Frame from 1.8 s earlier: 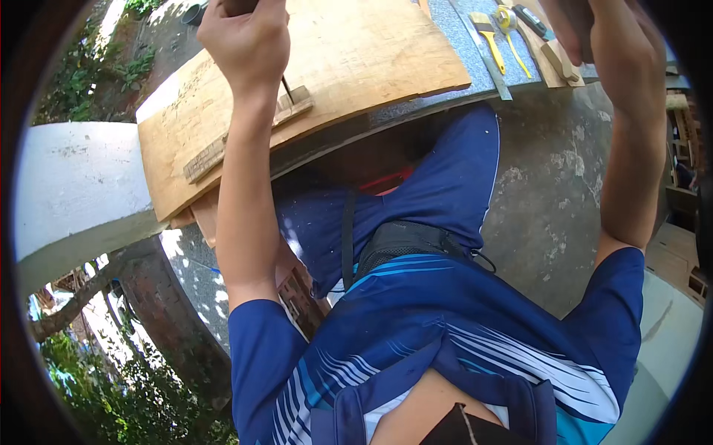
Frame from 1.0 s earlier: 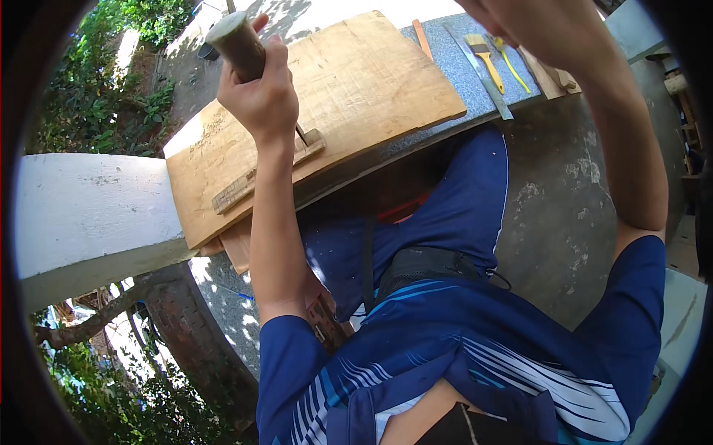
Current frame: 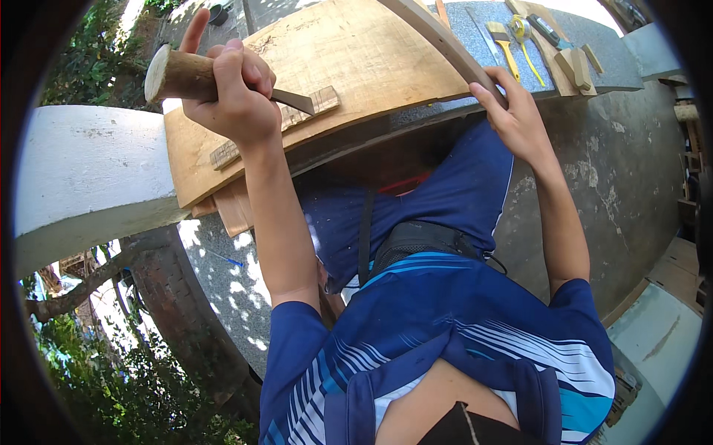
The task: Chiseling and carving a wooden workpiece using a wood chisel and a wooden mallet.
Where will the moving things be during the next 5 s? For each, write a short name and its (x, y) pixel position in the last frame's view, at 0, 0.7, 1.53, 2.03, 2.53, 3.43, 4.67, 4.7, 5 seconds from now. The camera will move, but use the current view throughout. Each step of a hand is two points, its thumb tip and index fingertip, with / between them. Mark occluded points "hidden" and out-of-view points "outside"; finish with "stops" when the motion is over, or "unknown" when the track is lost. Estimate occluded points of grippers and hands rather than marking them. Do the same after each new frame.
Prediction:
wood chisel with round wooden handle: (228, 87) (240, 77) (254, 60) (252, 59) (256, 50) (254, 50) (255, 61) (254, 61) (262, 55)
long dark wooden mallet stick: (443, 40) (440, 57) (435, 63) (482, 21) (434, 37) (404, 50) stops
left hand: (234, 45)/(209, 12) (237, 37)/(224, 10) (257, 23)/outside (262, 18)/(240, 2) (264, 10)/outside (256, 8)/outside (275, 22)/outside (279, 20)/outside (290, 14)/outside
right hand: (473, 87)/(476, 81) (472, 112)/(471, 111) (467, 119)/(468, 111) outside unknown

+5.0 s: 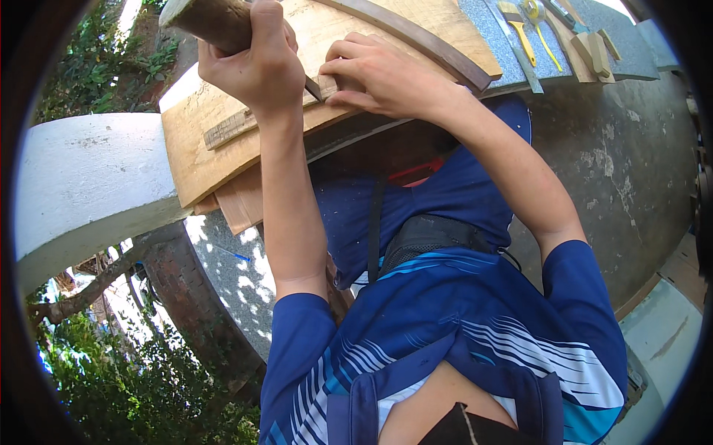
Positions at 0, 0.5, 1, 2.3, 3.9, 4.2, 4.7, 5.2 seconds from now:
wood chisel with round wooden handle: (245, 44) (246, 42) (249, 39) (271, 7) (256, 30) (209, 115) (227, 222) (235, 239)
long dark wooden mallet stick: (408, 29) (408, 29) (408, 29) hidden (421, 16) (421, 13) (435, 27) (435, 27)
notched wooden workpiece strip: (273, 111) (274, 108) (275, 108) (256, 98) (256, 98) (256, 98) (263, 95) (266, 103)
left hand: outside outside outside outside (263, 5)/outside (178, 93)/(167, 69) (186, 214)/(177, 199) (198, 231)/(189, 215)

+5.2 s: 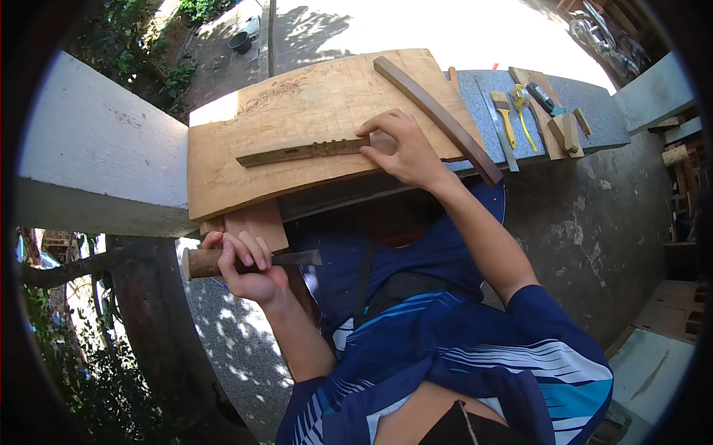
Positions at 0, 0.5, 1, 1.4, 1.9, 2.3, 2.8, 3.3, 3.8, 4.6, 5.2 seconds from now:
wood chisel with round wooden handle: (252, 260) (286, 128) (288, 118) (291, 126) (275, 132) (246, 216) (246, 228) (252, 263) (262, 262) (247, 192) (258, 102)
notched wooden workpiece strip: (304, 151) (318, 139) (317, 138) (316, 143) (308, 130) (303, 140) (327, 119) (327, 117) (365, 144) (371, 136) (369, 140)
left hand: (218, 244)/(214, 227) (287, 101)/(278, 82) (280, 89)/(277, 72) (288, 96)/(284, 80) (259, 98)/(255, 87) (213, 193)/(211, 180) (251, 210)/(233, 195) (266, 249)/(246, 227) (276, 255)/(260, 237) (264, 204)/(248, 152) (274, 76)/(259, 60)
right hand: (364, 151)/(362, 134) (365, 141)/(364, 126) (364, 141)/(366, 127) (364, 152)/(364, 129) (359, 151)/(370, 138) (356, 163)/(360, 147) (347, 199)/(349, 180) (342, 162)/(318, 153) (325, 162)/(326, 139) (346, 147)/(340, 123) (343, 149)/(337, 128)

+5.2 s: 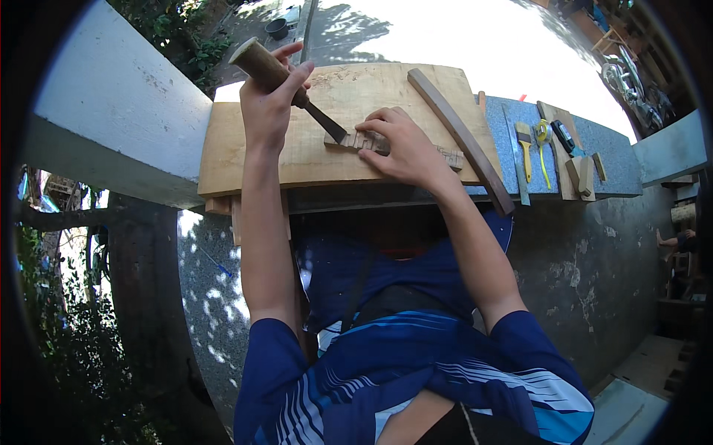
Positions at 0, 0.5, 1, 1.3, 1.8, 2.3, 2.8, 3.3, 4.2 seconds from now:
wood chisel with round wooden handle: (290, 89) (275, 103) (273, 108) (279, 98) (282, 96) (287, 99) (304, 91) (309, 88) (323, 86)
long dark wooden mallet stick: (466, 137) (466, 137) (466, 137) (466, 137) (466, 137) (466, 137) (466, 137) (464, 134) outside
left hand: (312, 67)/(298, 48) (280, 78)/(261, 52) (270, 77)/(251, 55) (289, 71)/(273, 44) (294, 70)/(282, 42) (297, 76)/(284, 49) (324, 69)/(312, 43) (330, 74)/(325, 49) (342, 76)/(343, 59)

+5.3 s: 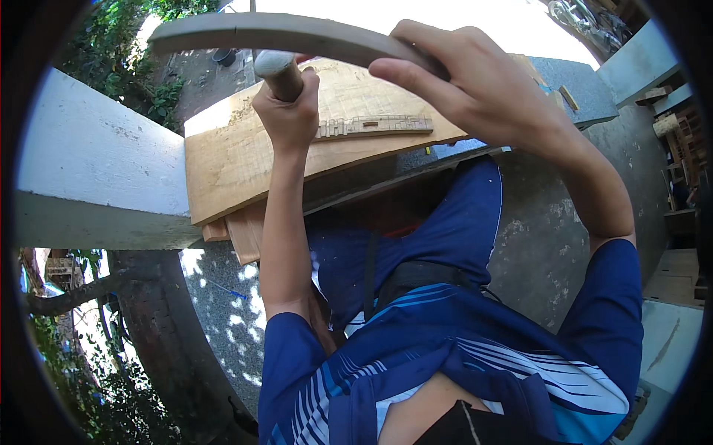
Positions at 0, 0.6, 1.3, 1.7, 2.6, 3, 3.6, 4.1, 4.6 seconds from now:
wood chisel with round wooden handle: (289, 89) (236, 119) (249, 115) (249, 111) (249, 114) (252, 115) (256, 110) (268, 101) (265, 96)
long dark wooden mallet stick: (317, 38) (366, 58) (358, 71) (352, 65) (351, 67) (352, 71) (354, 77) (298, 69) (270, 58)
left hand: (308, 75)/(310, 63) (226, 89)/(227, 74) (243, 83)/(245, 69) (245, 81)/(245, 65) (238, 83)/(239, 73) (244, 81)/(246, 75) (267, 72)/(266, 62) (288, 70)/(286, 54) (286, 76)/(287, 63)
right hand: (380, 71)/(397, 55) (375, 77)/(377, 101) (368, 88)/(376, 111) (366, 85)/(372, 105) (364, 88)/(373, 109) (364, 92)/(370, 113) (363, 93)/(370, 113) (381, 88)/(361, 60) (351, 72)/(346, 51)

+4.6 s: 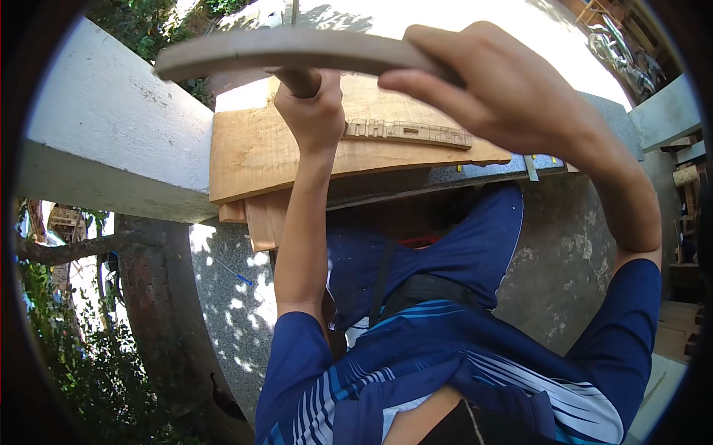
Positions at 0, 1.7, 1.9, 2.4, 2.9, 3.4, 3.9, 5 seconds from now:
wood chisel with round wooden handle: (304, 87) (293, 84) (294, 80) (295, 91) (316, 66) (325, 60) hidden (268, 138)
long dark wooden mallet stick: (323, 48) (406, 77) (406, 77) (406, 81) hidden hidden hidden (418, 99)
left hand: (330, 69)/(332, 56) (305, 55)/(299, 49) (308, 54)/(303, 47) (312, 63)/(302, 53) (339, 45)/(342, 42) (355, 38)/(356, 33) (346, 38)/(346, 28) (246, 102)/(235, 85)
right hand: (407, 79)/(402, 55) (400, 70)/(402, 100) (402, 66)/(402, 94) (401, 67)/(404, 96) (393, 4)/(446, 37) outside/(475, 55) unknown

